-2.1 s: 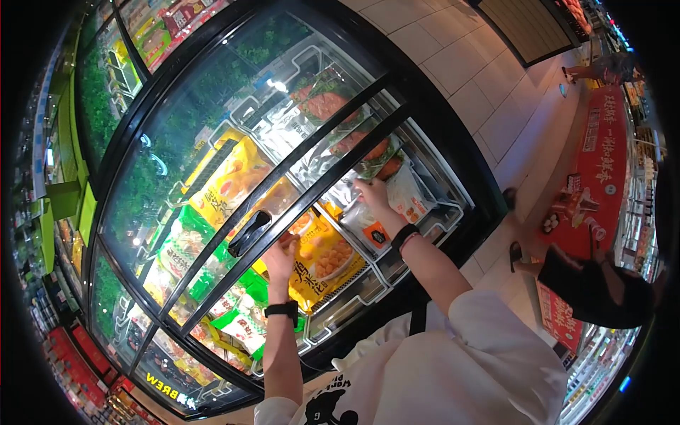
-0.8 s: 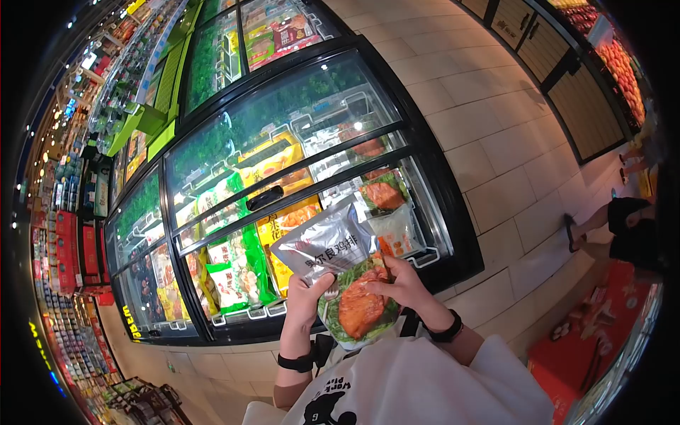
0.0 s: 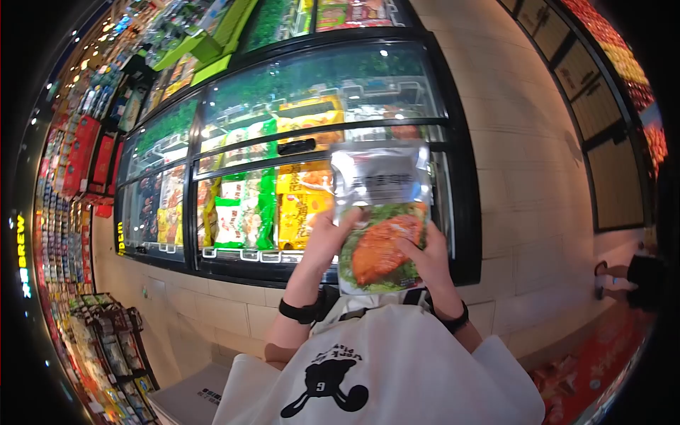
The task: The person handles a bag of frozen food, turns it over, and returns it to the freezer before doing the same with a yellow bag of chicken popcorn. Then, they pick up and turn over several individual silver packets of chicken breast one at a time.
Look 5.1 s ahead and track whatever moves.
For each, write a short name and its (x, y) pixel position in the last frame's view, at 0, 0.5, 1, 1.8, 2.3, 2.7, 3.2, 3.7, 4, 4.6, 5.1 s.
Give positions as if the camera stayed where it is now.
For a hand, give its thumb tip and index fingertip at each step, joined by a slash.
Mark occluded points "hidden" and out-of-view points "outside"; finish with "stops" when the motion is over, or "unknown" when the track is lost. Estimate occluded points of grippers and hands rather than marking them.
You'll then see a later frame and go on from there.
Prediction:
silver chicken steak packet: (382, 218) (401, 218) (402, 202) (369, 217) (405, 229) (397, 235) (396, 223) (391, 231) (387, 231) stops
left hand: (361, 214)/(364, 211) (375, 257)/(378, 242) (372, 245)/(376, 226) (354, 242)/(356, 226) (358, 259)/(349, 219) (354, 255)/(355, 254) (353, 259)/(359, 251) (342, 244)/(351, 232) (345, 242)/(352, 233) (340, 243)/(347, 235) (340, 242)/(347, 234)
right hand: (400, 239)/(405, 217) (416, 210)/(422, 194) (419, 198)/(420, 190) (402, 219)/(411, 191) (432, 229)/(429, 216) (427, 236)/(423, 215) (423, 240)/(422, 241) (418, 258)/(414, 243) (415, 261)/(411, 248) (411, 263)/(407, 246) (410, 262)/(405, 247)

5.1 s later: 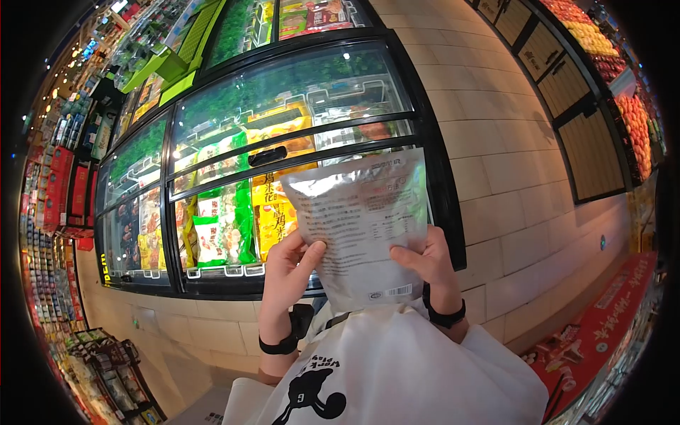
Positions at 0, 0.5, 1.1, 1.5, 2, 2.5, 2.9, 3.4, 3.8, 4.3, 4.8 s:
silver chicken steak packet: (361, 227) (358, 236) (356, 236) (358, 227) (358, 227) (302, 220) (272, 239) (265, 236) (270, 241) (273, 261) (276, 261)
silver chicken steak packet: hidden hidden hidden hidden hidden (364, 176) (364, 176) (364, 174) (360, 189) (348, 231) (358, 242)
left hand: (321, 242)/(327, 234) (311, 240)/(323, 239) (309, 238)/(321, 239) (334, 253)/(326, 229) unknown
right hand: (393, 253)/(386, 239) (389, 243)/(392, 246) (388, 239)/(393, 244) (389, 251)/(383, 234) (390, 254)/(384, 236) (328, 245)/(312, 220) (340, 199)/(338, 183) (373, 173)/(365, 154) (367, 188)/(369, 172) (398, 221)/(374, 213) (411, 237)/(384, 223)

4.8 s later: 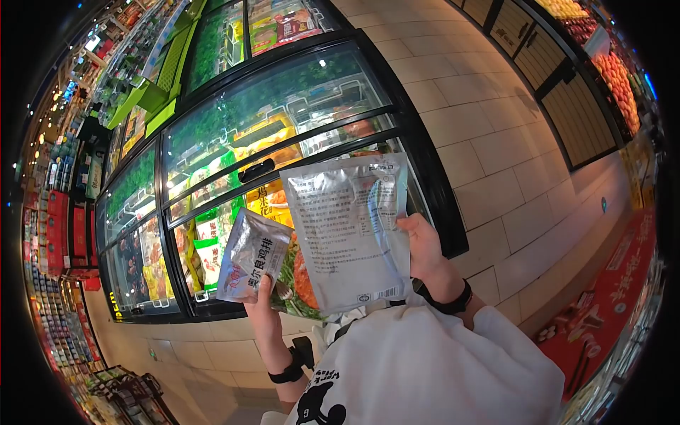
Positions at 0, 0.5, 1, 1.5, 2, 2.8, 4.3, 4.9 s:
silver chicken steak packet: (276, 266) (272, 254) (274, 249) (276, 247) (258, 252) (304, 232) (293, 230) (242, 187)
silver chicken steak packet: (351, 234) (347, 223) (348, 221) (346, 224) (351, 218) (351, 231) (342, 223) (258, 192)
left hand: (265, 279)/(247, 265) (261, 267)/(245, 254) (264, 261)/(251, 247) (267, 261)/(250, 246) (240, 267)/(232, 258) (304, 286)/(292, 251) (298, 256)/(293, 237) (274, 220)/(253, 206)
right hand: (403, 221)/(374, 212) (403, 208)/(372, 202) (403, 207)/(374, 201) (397, 205)/(369, 201) (392, 205)/(366, 200) (366, 222)/(352, 221) (352, 219)/(348, 210) (274, 189)/(265, 168)

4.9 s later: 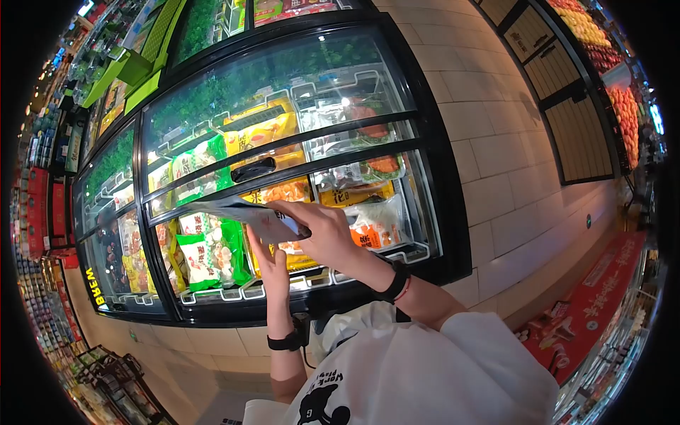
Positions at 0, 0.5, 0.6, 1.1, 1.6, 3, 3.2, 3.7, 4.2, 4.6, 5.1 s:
silver chicken steak packet: (242, 209) (287, 149) (290, 150) (285, 109) stops
silver chicken steak packet: (266, 223) (303, 175) (301, 179) (250, 155) (242, 166) (242, 166) (242, 166) (242, 166) (242, 166) hidden hidden
silver chicken steak packet: (363, 170) (363, 170) (363, 170) (354, 156) (342, 217) (346, 298) (347, 292) (342, 280) (274, 248) (245, 158) (246, 165)
left hand: (280, 249)/(253, 229) (280, 182)/(281, 178) (279, 182)/(279, 178) (227, 174)/(234, 171) (288, 221)/(282, 216) (282, 312)/(320, 293) (282, 305)/(318, 287) (278, 285)/(312, 288) (321, 284)/(303, 249) (234, 170)/(240, 166) (282, 221)/(295, 237)
right hand: (290, 228)/(280, 204) (295, 190)/(277, 177) (308, 204)/(292, 190) (369, 167)/(362, 152) (366, 224)/(364, 226) (388, 310)/(378, 285) (386, 304)/(378, 282) (380, 284)/(370, 264) (324, 274)/(308, 253) (354, 196)/(348, 183) (357, 171)/(350, 161)

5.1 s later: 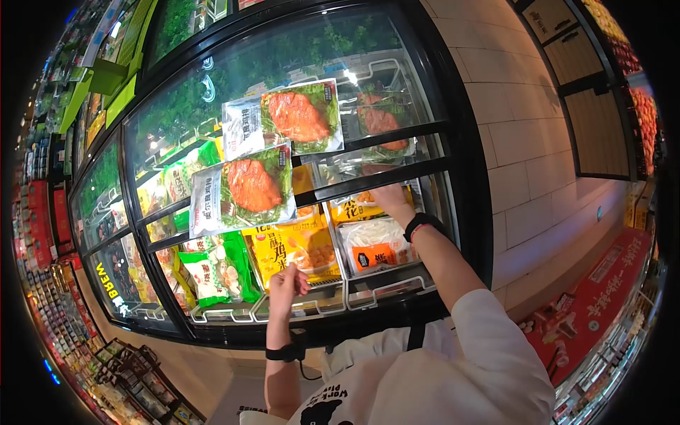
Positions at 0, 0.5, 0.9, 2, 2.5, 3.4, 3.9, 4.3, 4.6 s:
silver chicken steak packet: (367, 170) (368, 276) (363, 344) (226, 200) (254, 183) stops
silver chicken steak packet: hidden (372, 238) (372, 238) (372, 238) (362, 211) (361, 325) (256, 257) (241, 162) (239, 155)
left hand: (290, 263)/(305, 278) (339, 303)/(322, 282) (354, 381)/(344, 366) (218, 216)/(228, 202) (280, 256)/(290, 262) (340, 330)/(344, 318) (254, 282)/(263, 258) (230, 205)/(244, 204) (275, 253)/(288, 255)
right hand: (372, 185)/(364, 172) (392, 276)/(392, 280) (416, 361)/(422, 366) (368, 252)/(357, 238) (373, 218)/(365, 205) (407, 314)/(396, 315) (335, 314)/(314, 311) (391, 168)/(388, 169) (373, 153)/(375, 155)

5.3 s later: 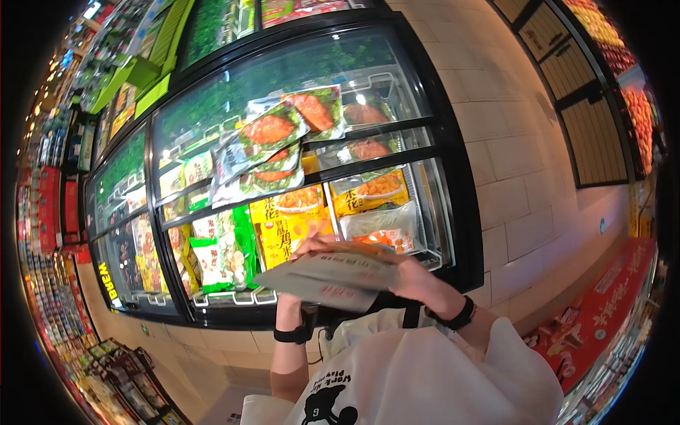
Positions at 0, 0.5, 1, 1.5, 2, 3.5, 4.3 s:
silver chicken steak packet: (331, 276) (353, 292) (367, 302) (308, 300) (371, 262) (378, 89) (378, 89)
silver chicken steak packet: (345, 255) (429, 231) (448, 238) (421, 244) (424, 249) (368, 111) (368, 111)
silver chicken steak packet: (356, 151) (356, 151) (356, 151) (356, 151) (356, 151) hidden (368, 222)
left hand: (333, 259)/(327, 242) (358, 289)/(349, 273) (373, 311)/(363, 294) (300, 304)/(282, 273) (357, 277)/(331, 244) (338, 180)/(328, 173) (355, 201)/(347, 194)
right hand: (385, 258)/(376, 261) (420, 267)/(397, 258) (439, 282)/(409, 268) (470, 254)/(446, 258) (397, 291)/(392, 271) (408, 185)/(402, 184) (384, 202)/(383, 203)

